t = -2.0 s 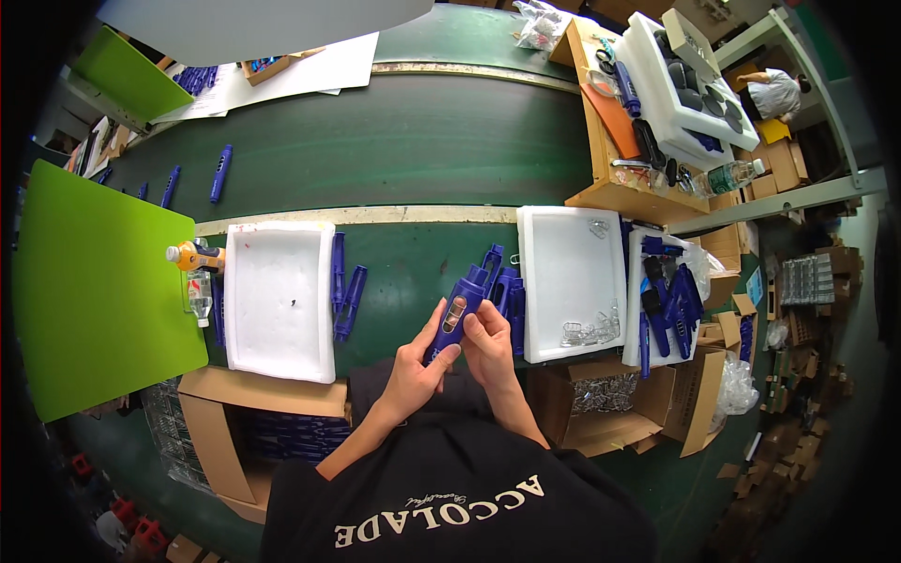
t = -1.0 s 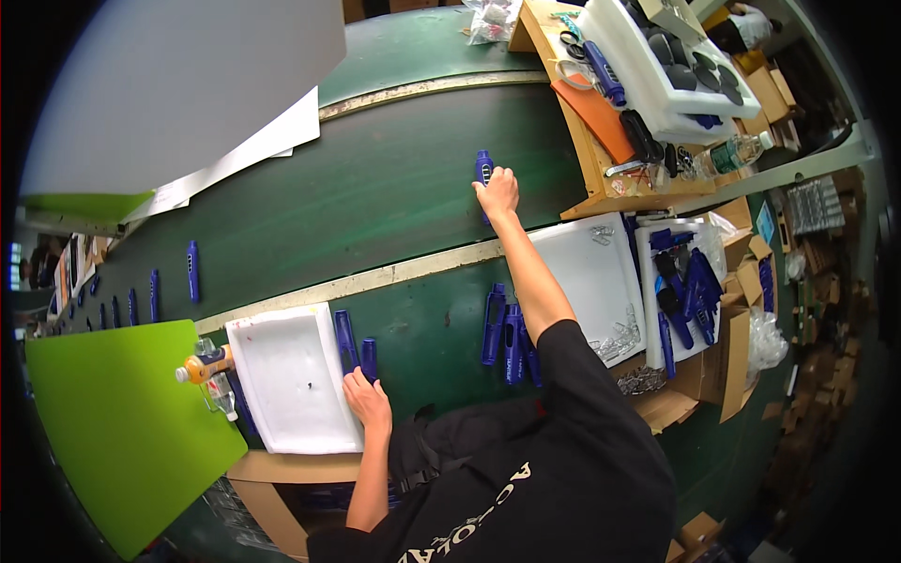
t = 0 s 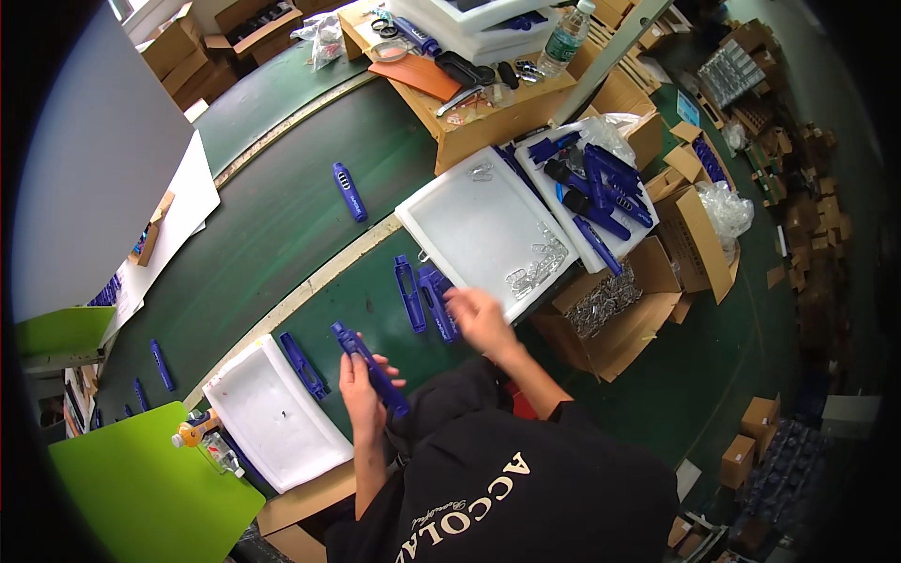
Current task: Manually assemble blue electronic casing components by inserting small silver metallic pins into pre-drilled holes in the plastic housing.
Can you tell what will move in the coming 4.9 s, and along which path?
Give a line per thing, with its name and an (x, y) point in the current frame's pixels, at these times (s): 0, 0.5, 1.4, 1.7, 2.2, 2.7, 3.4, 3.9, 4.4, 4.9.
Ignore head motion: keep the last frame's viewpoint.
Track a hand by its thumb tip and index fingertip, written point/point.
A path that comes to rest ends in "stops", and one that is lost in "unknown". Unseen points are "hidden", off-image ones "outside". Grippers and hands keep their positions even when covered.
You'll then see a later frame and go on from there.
blue plastic casing: (370, 369) (380, 392) (368, 392) (367, 379) (365, 373) (374, 370) (366, 385) (362, 327) (365, 176) (326, 197)
blue plastic casing: (303, 365) (303, 365) (303, 365) (303, 365) (303, 365) (303, 365) (303, 365) (303, 365) (313, 351) (345, 357)
small silver metal insert: hidden (505, 263) (376, 371) hidden hidden hidden (383, 368) (375, 308) (324, 183) (324, 183)
left hand: (356, 354)/(362, 338) (391, 391)/(376, 358) (381, 381)/(394, 383) (385, 377)/(391, 368) (382, 372)/(389, 363) (398, 381)/(400, 356) (409, 397)/(364, 357) (387, 360)/(335, 342) (335, 372)/(330, 366) (353, 376)/(353, 368)
right hand: (461, 304)/(455, 297) (503, 264)/(504, 253) (374, 370)/(373, 348) (377, 363)/(367, 363) (371, 357)/(361, 345) (378, 335)/(360, 322) (390, 358)/(379, 355) (367, 320)/(374, 303) (358, 173)/(374, 159) (361, 343)/(352, 330)

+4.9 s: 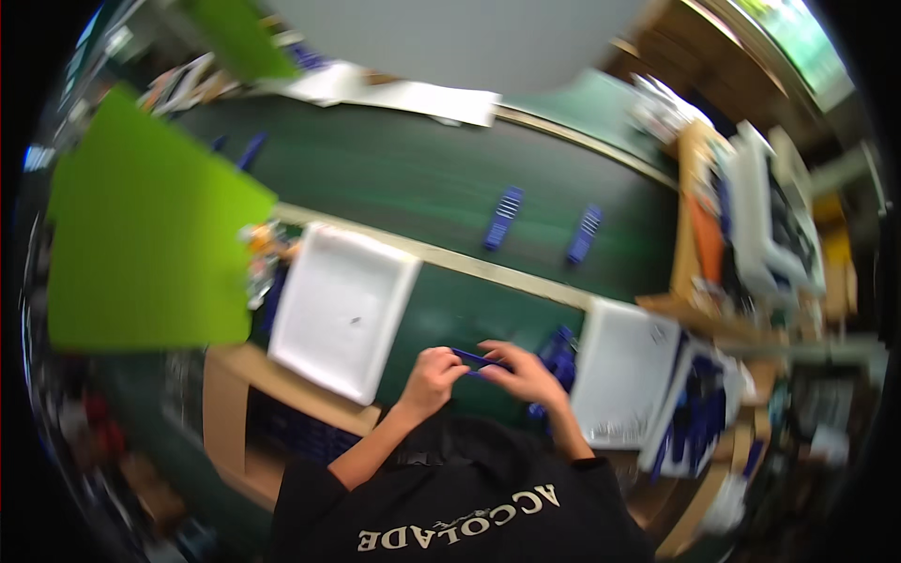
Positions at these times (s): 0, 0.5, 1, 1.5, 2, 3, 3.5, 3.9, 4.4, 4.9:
blue plastic casing: (474, 360) (479, 393) (479, 407) (481, 415) (479, 418) (508, 413) (507, 399) (504, 402) (513, 422) (515, 402)
small silver metal insert: hidden hidden (624, 423) (512, 417) (511, 417) hidden hidden (500, 397) (505, 418) (514, 398)
left hand: (454, 373)/(463, 369) (477, 377)/(488, 380) (476, 393)/(490, 396) (497, 428)/(493, 401) (494, 432)/(492, 405) (496, 417)/(504, 412) (497, 409)/(502, 402) (503, 432)/(494, 378) (506, 450)/(506, 390) (511, 425)/(504, 377)
right hand: (492, 362)/(490, 342) (515, 418)/(515, 406) (614, 421)/(624, 422) (501, 445)/(505, 434) (520, 412)/(524, 401) (509, 408)/(501, 397) (509, 390)/(499, 379) (522, 399)/(517, 386) (519, 425)/(513, 403) (532, 400)/(529, 383)

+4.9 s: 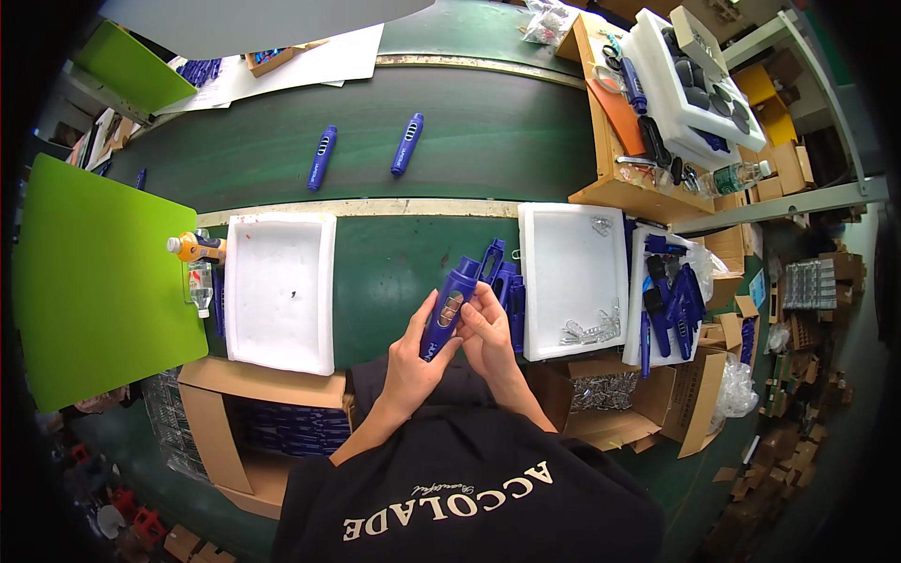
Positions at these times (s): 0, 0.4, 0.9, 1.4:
left hand: (456, 339)/(431, 291) (440, 328)/(433, 313) (445, 323)/(437, 313) (451, 310)/(443, 306)
right hand: (467, 306)/(460, 290) (450, 313)/(451, 296) (449, 312)/(454, 291) (458, 297)/(460, 287)

